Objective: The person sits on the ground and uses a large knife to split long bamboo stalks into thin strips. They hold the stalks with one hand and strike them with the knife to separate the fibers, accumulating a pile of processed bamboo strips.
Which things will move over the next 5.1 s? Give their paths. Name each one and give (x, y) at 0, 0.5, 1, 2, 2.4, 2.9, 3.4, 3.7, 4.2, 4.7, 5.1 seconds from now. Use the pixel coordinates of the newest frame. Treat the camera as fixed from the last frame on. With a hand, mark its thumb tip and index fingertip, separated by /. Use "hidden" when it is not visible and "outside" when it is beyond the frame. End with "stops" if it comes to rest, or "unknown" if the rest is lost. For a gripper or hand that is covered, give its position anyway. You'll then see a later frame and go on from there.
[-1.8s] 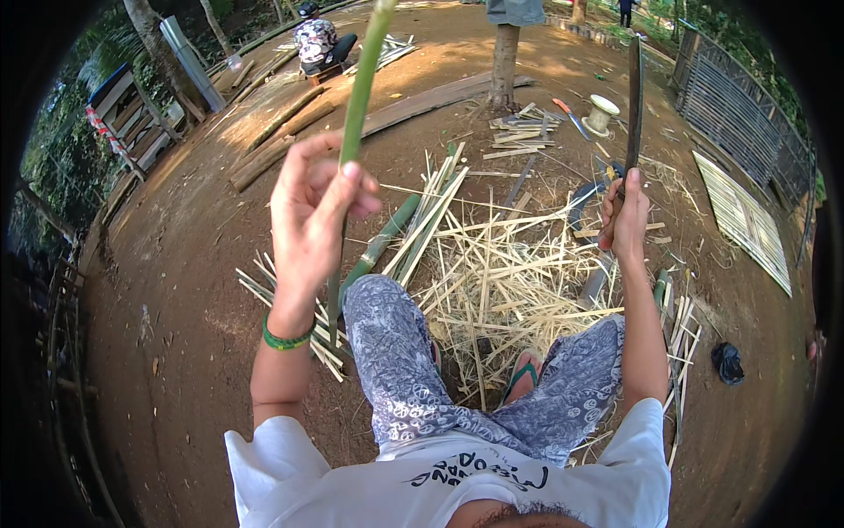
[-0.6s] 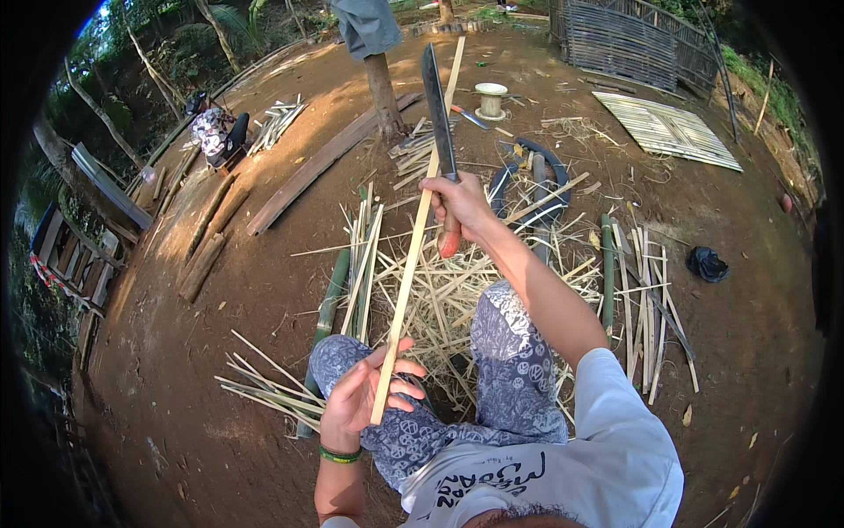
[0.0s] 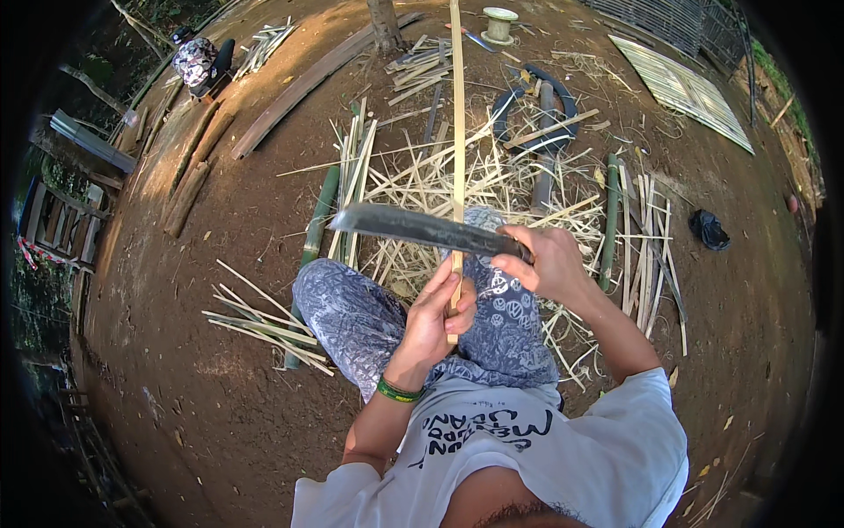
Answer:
large dark knife: (442, 234) (450, 278) (450, 273) (447, 271) (448, 274) (459, 274) (473, 229) (437, 278) (536, 148) (442, 282) (440, 287)
long green-backed bamboo strip: (459, 165) (489, 174) (483, 171) (489, 173) (492, 171) (493, 167) (467, 155) (469, 162) (504, 193) (480, 168) (477, 171)
left hand: (454, 276)/(468, 247) (479, 283)/(483, 254) (471, 309)/(482, 255) (435, 260)/(482, 250) (453, 267)/(493, 267) (477, 297)/(483, 295) (462, 296)/(462, 254) (487, 311)/(468, 252) (505, 365)/(494, 301) (501, 317)/(491, 269) (485, 331)/(478, 316)
right hand: (491, 260)/(501, 229) (483, 299)/(495, 237) (480, 289)/(492, 224) (479, 288)/(496, 231) (484, 288)/(497, 224) (493, 286)/(504, 221) (513, 260)/(526, 218) (475, 296)/(488, 243) (554, 186)/(561, 179) (479, 301)/(489, 247) (477, 301)/(488, 238)

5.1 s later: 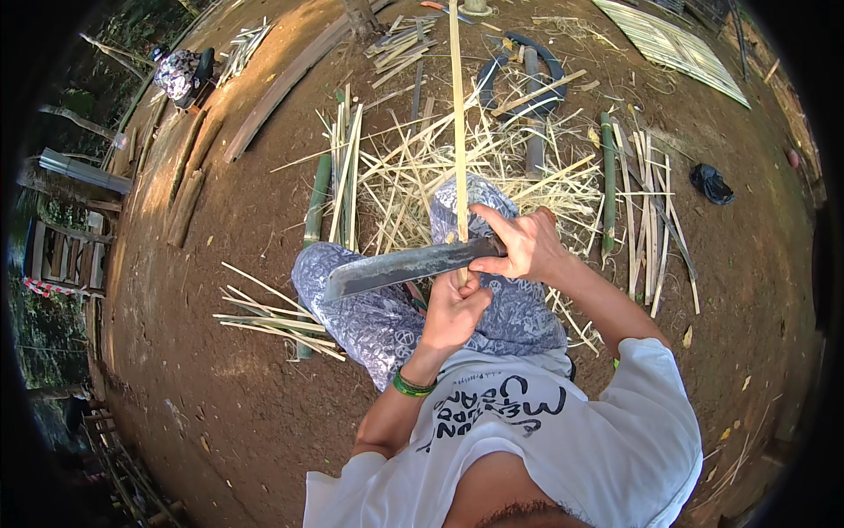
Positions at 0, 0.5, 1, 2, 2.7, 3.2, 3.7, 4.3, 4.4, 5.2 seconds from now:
large dark knife: (435, 259) (502, 126) (429, 260) (430, 259) (517, 117) (446, 240) (447, 246) (440, 231) (443, 241) (452, 210)
long green-backed bamboo strip: (459, 139) (404, 157) (434, 142) (466, 139) (478, 139) (488, 143) (478, 141) (473, 136) (477, 142) (459, 141)
left hand: (485, 298)/(477, 284) (469, 331)/(456, 279) (475, 284)/(457, 228) (501, 285)/(484, 240) (465, 284)/(465, 256) (478, 256)/(483, 244) (477, 254)/(485, 234) (469, 270)/(465, 238) (471, 275)/(469, 242) (466, 248)/(469, 224)
right hand: (474, 269)/(479, 205) (523, 164)/(543, 140) (469, 270)/(473, 211) (474, 273)/(481, 215) (555, 157)/(558, 151) (486, 254)/(495, 206) (480, 261)/(493, 198) (481, 254)/(487, 195) (486, 248)/(490, 188) (492, 233)/(520, 234)

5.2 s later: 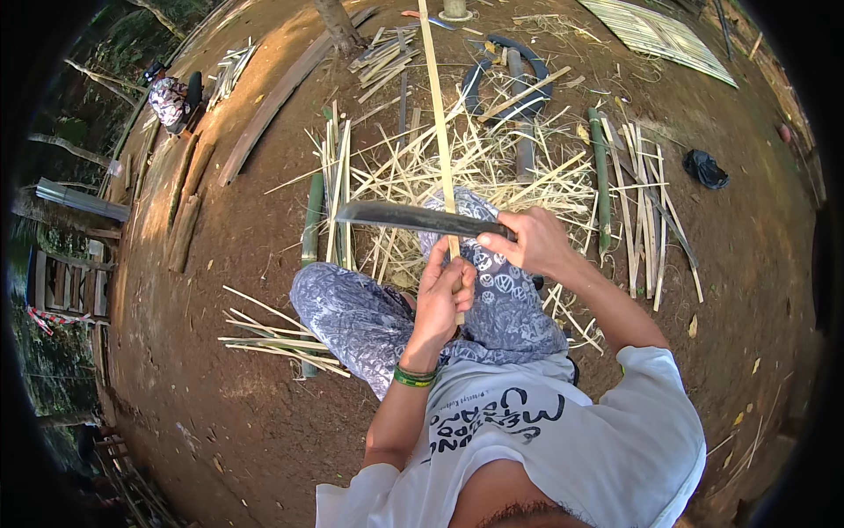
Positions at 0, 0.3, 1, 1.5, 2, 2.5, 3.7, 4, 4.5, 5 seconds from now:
large dark knife: (442, 222) (435, 241) (442, 204) (431, 249) (452, 180) (434, 236) (454, 200) (440, 199) (453, 138) outside
long green-backed bamboo strip: (443, 152) (452, 150) (469, 170) (451, 174) (466, 202) (461, 195) (462, 197) (467, 160) (461, 155) (387, 144)
left hand: (458, 260)/(460, 235) (464, 251)/(463, 221) (471, 274)/(468, 242) (459, 257)/(467, 240) (469, 308)/(468, 278) (463, 264)/(465, 237) (449, 357)/(445, 322) (447, 338)/(446, 305) (433, 368)/(433, 334) (402, 358)/(403, 324)
right hand: (483, 242)/(512, 240) (471, 255)/(501, 247) (479, 232)/(503, 238) (466, 262)/(500, 250) (487, 207)/(511, 217) (469, 253)/(509, 249) (493, 225)/(524, 224) (481, 222)/(512, 212) (495, 150)/(529, 140) (562, 22)/(572, 62)

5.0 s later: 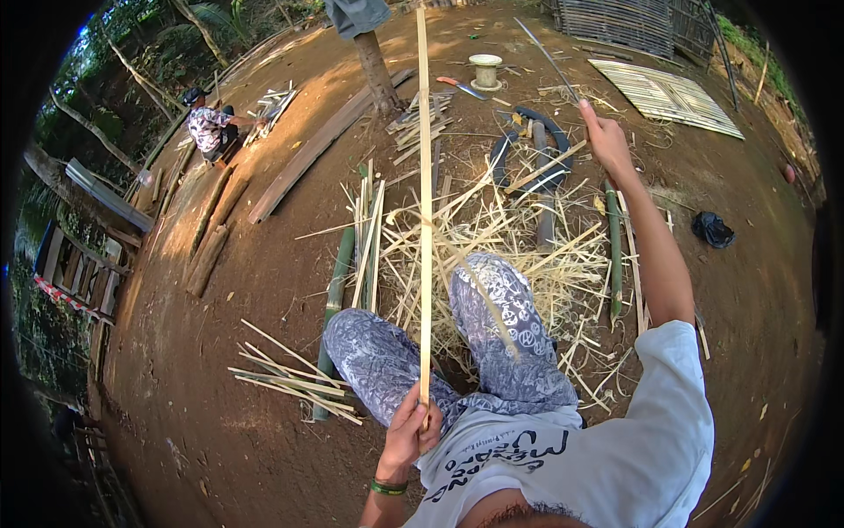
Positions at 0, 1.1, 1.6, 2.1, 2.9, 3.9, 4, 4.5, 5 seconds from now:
large dark knife: (564, 82) (462, 321) (462, 333) (465, 352) (471, 303) (530, 192) (483, 270) (459, 336) (473, 300)
long green-backed bamboo strip: (426, 211) (464, 225) (478, 237) (481, 250) (465, 240) (447, 247) (456, 240) (478, 237) (485, 250)
left hand: (423, 406)/(426, 376) (469, 330)/(469, 306) (447, 324)/(480, 302) (430, 336)/(479, 317) (400, 337)/(465, 304) (400, 362)/(458, 329) (411, 340)/(466, 313) (428, 342)/(489, 333) (479, 362)/(480, 336)
right hand: (582, 104)/(589, 141) (497, 337)/(524, 328) (494, 348)/(526, 336) (495, 363)/(525, 339) (513, 323)/(542, 315) (563, 229)/(568, 246) (523, 293)/(547, 294) (494, 344)/(522, 325) (509, 318)/(533, 313)

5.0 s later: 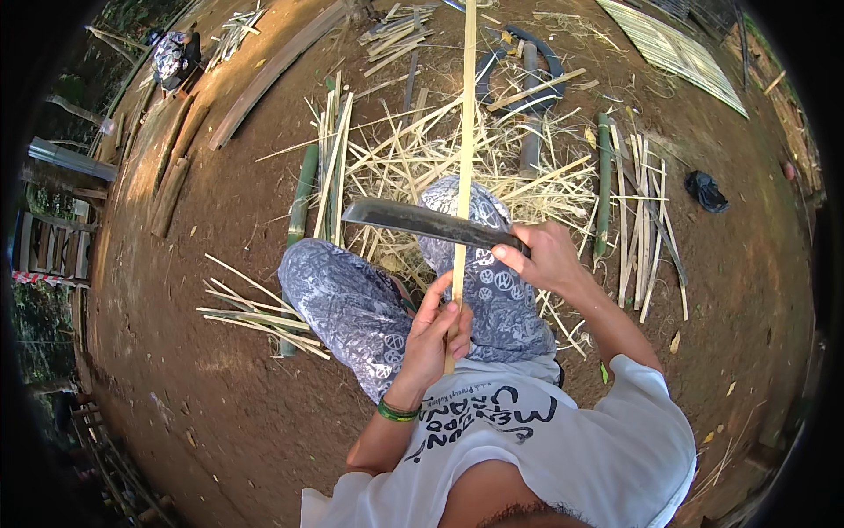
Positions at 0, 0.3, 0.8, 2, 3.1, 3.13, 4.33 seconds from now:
large dark knife: (448, 228) (441, 255) (444, 259) (439, 246) (430, 256) (431, 255) (504, 125)
long green-backed bamboo strip: (466, 172) (464, 170) (473, 162) (455, 177) (451, 235) (451, 236) (474, 159)
left hand: (454, 304)/(455, 272) (454, 281)/(458, 266) (465, 277)/(455, 253) (462, 257)/(467, 234) (431, 348)/(437, 316) (429, 357)/(436, 325) (432, 312)/(429, 278)
right hand: (491, 254)/(517, 248) (480, 273)/(511, 265) (481, 276)/(514, 270) (475, 263)/(506, 252) (471, 275)/(499, 258) (477, 265)/(505, 253) (508, 200)/(511, 184)

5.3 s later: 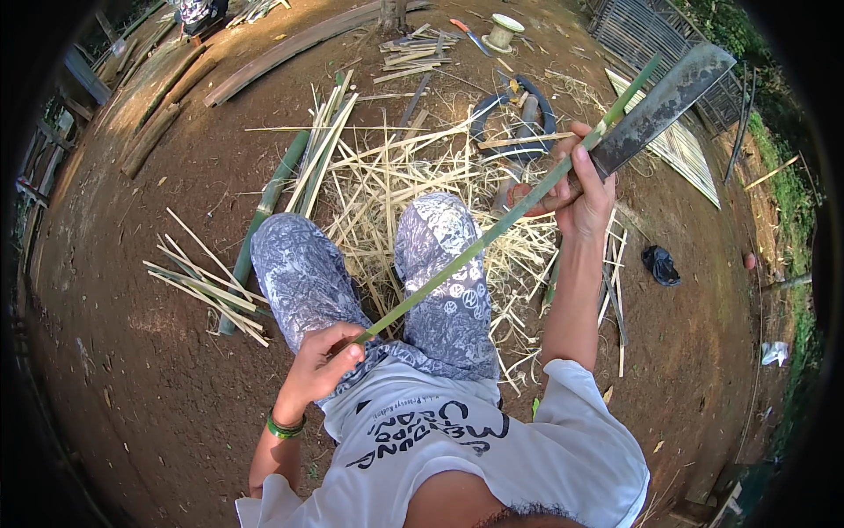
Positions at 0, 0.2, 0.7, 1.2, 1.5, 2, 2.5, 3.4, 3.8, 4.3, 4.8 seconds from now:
large dark knife: (622, 139) (624, 130) (519, 145) (422, 212) (519, 128) (494, 142) (627, 104) (571, 110) (551, 91) (388, 192) (452, 122)
long green-backed bamboo strip: (501, 227) (509, 217) (496, 204) (484, 189) (501, 193) (498, 191) (502, 198) (496, 164) (471, 153) (446, 161) (466, 168)
left hand: (362, 346)/(366, 333) (368, 345)/(385, 331) (388, 334)/(403, 338) (374, 343)/(388, 352) (368, 360)/(383, 366) (363, 366)/(378, 371) (354, 378)/(370, 382) (378, 349)/(385, 347) (419, 248)/(427, 216) (419, 223)/(428, 198) (427, 246)/(430, 205)
right hand: (578, 148)/(571, 125) (574, 142)/(565, 120) (536, 198)/(508, 184) (478, 242)/(489, 201) (538, 205)/(518, 172) (524, 212)/(516, 175) (618, 158)/(574, 127) (495, 172)/(486, 161) (480, 161)/(459, 162) (427, 248)/(439, 183) (470, 199)/(472, 150)

